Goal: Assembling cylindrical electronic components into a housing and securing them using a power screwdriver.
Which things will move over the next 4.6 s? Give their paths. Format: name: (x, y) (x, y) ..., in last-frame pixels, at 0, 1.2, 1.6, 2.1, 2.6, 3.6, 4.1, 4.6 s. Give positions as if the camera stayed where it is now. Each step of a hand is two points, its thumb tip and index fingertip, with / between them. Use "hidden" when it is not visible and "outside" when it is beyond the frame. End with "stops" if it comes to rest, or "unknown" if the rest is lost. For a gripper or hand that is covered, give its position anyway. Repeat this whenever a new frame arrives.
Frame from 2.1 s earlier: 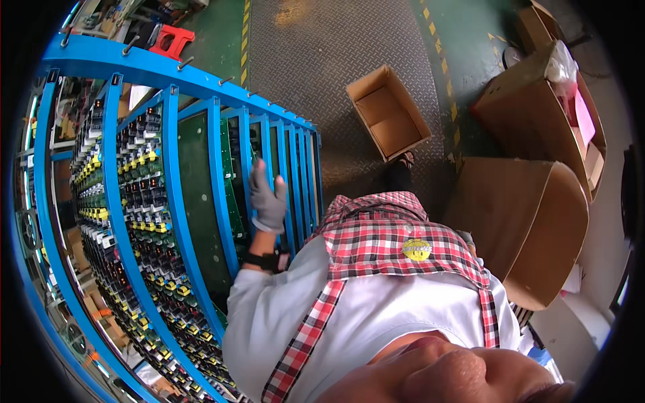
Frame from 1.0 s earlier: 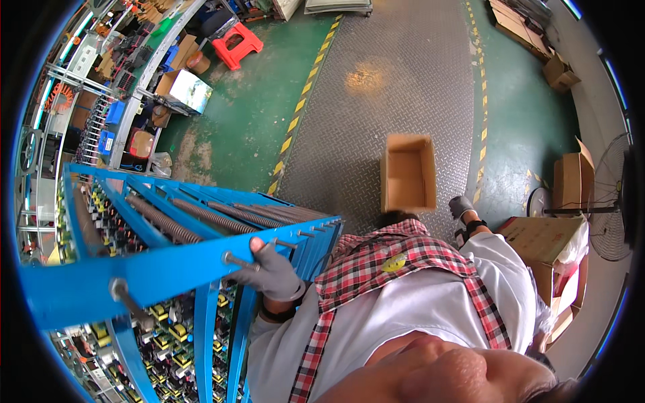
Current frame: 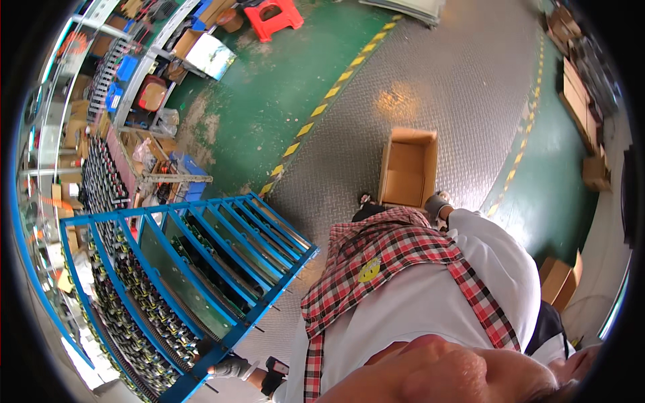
blue metal rack of circuit boards: (176, 282) (174, 267) (184, 232) (165, 22) stops
left hand: (204, 361)/(201, 355) (268, 302)/(266, 303) (307, 297)/(312, 302) (245, 161)/(246, 168) (222, 59)/(218, 63) (257, 57)/(255, 61) (223, 72)/(222, 77) (226, 82)/(224, 87)
right hand: (426, 211)/(429, 207) (420, 123)/(427, 125) (423, 82)/(424, 85) (394, 66)/(395, 72) (422, 74)/(423, 81) (376, 25)/(379, 28) (348, 60)/(352, 64) (352, 72)/(353, 73)

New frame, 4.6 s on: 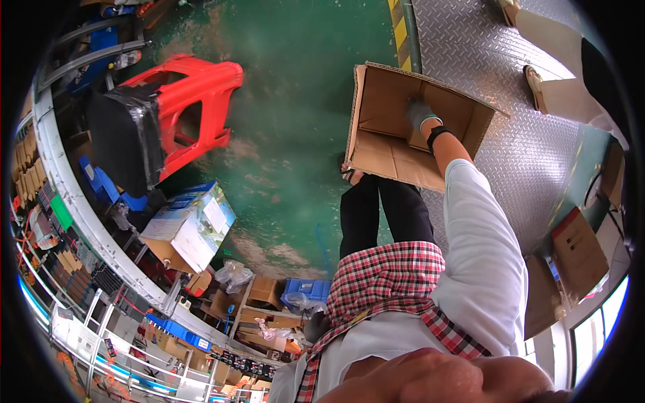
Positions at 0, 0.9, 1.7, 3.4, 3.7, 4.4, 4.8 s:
flat lidded cardboard box of cylindrical components: hidden (446, 131) (137, 308) (68, 208) (70, 217) (67, 216) (70, 210)
left hand: (327, 317)/(323, 312) (342, 306)/(341, 302) (164, 339)/(149, 302) (76, 235)/(76, 225) (65, 234)/(66, 225) (59, 224)/(59, 222) (67, 232)/(65, 228)
right hand: (413, 112)/(410, 106) (444, 127)/(436, 121) (139, 338)/(143, 302) (57, 197)/(61, 188) (67, 207)/(69, 201) (54, 191)/(54, 182) (65, 181)/(61, 178)

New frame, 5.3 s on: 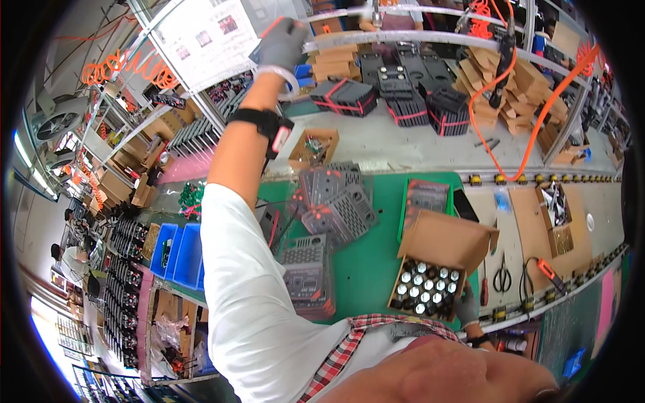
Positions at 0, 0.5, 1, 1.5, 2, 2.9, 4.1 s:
gray pneumatic screwdriver with orange coiled hose: hidden outside outside (318, 35) (402, 221) (388, 320) (503, 257)
left hand: (306, 27)/(297, 29) outside outside (359, 65)/(346, 60) (433, 281)/(429, 268) (425, 337)/(424, 321) (503, 279)/(499, 273)
right hand: (458, 297)/(467, 281) (427, 302)/(436, 288) (432, 291)/(438, 283) (494, 281)/(492, 282) (455, 273)/(453, 263) (467, 339)/(466, 327) (543, 229)/(545, 223)

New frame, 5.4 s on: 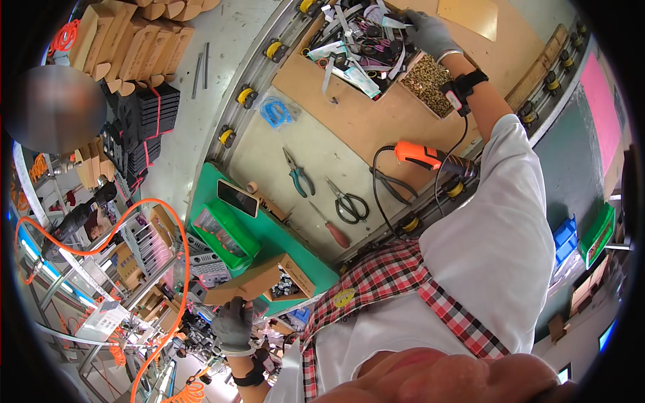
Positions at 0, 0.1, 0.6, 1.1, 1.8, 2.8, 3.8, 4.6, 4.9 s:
gray pneumatic screwdriver with orange coiled hose: (217, 322) (216, 322) (217, 320) (217, 315) (219, 313) (240, 325) (237, 327) (248, 326) (249, 340)
left hand: (250, 303)/(241, 303) (249, 302)/(240, 303) (252, 300)/(242, 303) (252, 296)/(241, 297) (259, 298)/(248, 300) (266, 320)/(241, 319) (264, 328)/(259, 323) (237, 337)/(235, 321) (244, 356)/(232, 340)
right hand: (409, 29)/(403, 15) (410, 31)/(403, 14) (377, 67)/(375, 63) (379, 32)/(372, 28) (374, 36)/(374, 28) (284, 312)/(264, 313) (281, 323)/(267, 311) (268, 336)/(253, 320) (267, 348)/(251, 329)

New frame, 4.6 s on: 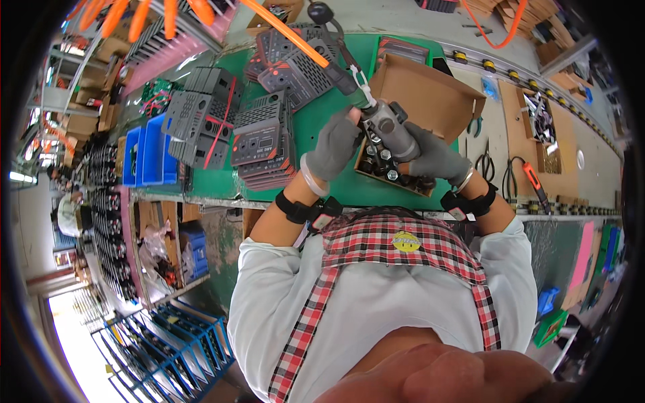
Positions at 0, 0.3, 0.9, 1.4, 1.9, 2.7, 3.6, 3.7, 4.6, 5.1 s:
flat lidded cardboard box of cylindrical components: (403, 146) (403, 146) (403, 146) (404, 147) (370, 149) (371, 146) (368, 137) stops
gray pneumatic screwdriver with orange coiled hose: (391, 129) (375, 141) (422, 141) (486, 98) (460, 96) (389, 72) (315, 91) stops
left hand: (365, 120)/(370, 107) (378, 147)/(387, 109) (408, 167)/(436, 144) (365, 145)/(355, 146) (339, 145)/(342, 137) (337, 144)/(339, 140) (339, 145)/(341, 139) (339, 145)/(341, 138) (334, 142)/(334, 141) (335, 139)/(341, 132)
right hand: (400, 167)/(395, 133) (379, 182)/(374, 140) (398, 187)/(393, 171) (466, 117)/(464, 89) (447, 114)/(451, 94) (401, 96)/(399, 80) (366, 130)/(363, 121) (367, 130)/(362, 121) (397, 143)/(397, 137) (403, 144)/(394, 137)

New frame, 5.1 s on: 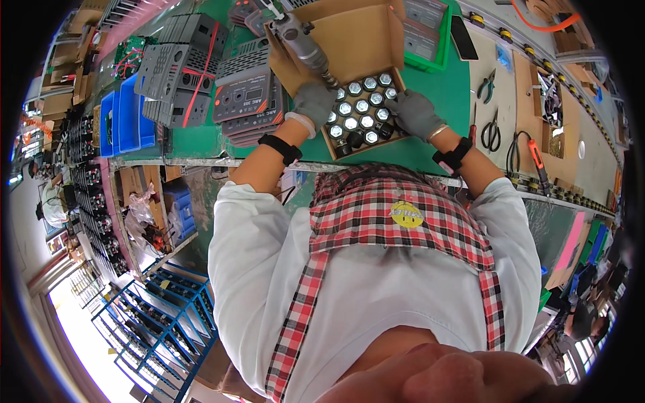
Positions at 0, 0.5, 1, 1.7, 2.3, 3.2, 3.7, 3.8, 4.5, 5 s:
flat lidded cardboard box of cylindrical components: (361, 109) (361, 109) (361, 109) (361, 109) (361, 109) (361, 109) (361, 109) (361, 109) (358, 99) (353, 75)
gray pneumatic screwdriver with orange coiled hose: (302, 45) (302, 45) (302, 45) (302, 45) (302, 45) (302, 45) (302, 45) (302, 45) (326, 48) (401, 10)
left hand: (320, 103)/(327, 94) (326, 108)/(329, 102) (357, 139)/(355, 136) (359, 141)/(359, 132) (341, 147)/(338, 146) (342, 151)/(338, 139) (342, 147)/(342, 136) (343, 148)/(342, 139) (332, 127)/(323, 125) (325, 101)/(314, 99)
right hand: (400, 115)/(390, 105) (397, 117)/(395, 111) (407, 126)/(407, 122) (402, 120)/(399, 113) (384, 128)/(382, 126) (394, 131)/(391, 129) (404, 121)/(401, 116) (402, 122)/(401, 115) (344, 68)/(344, 46) (395, 30)/(399, 16)

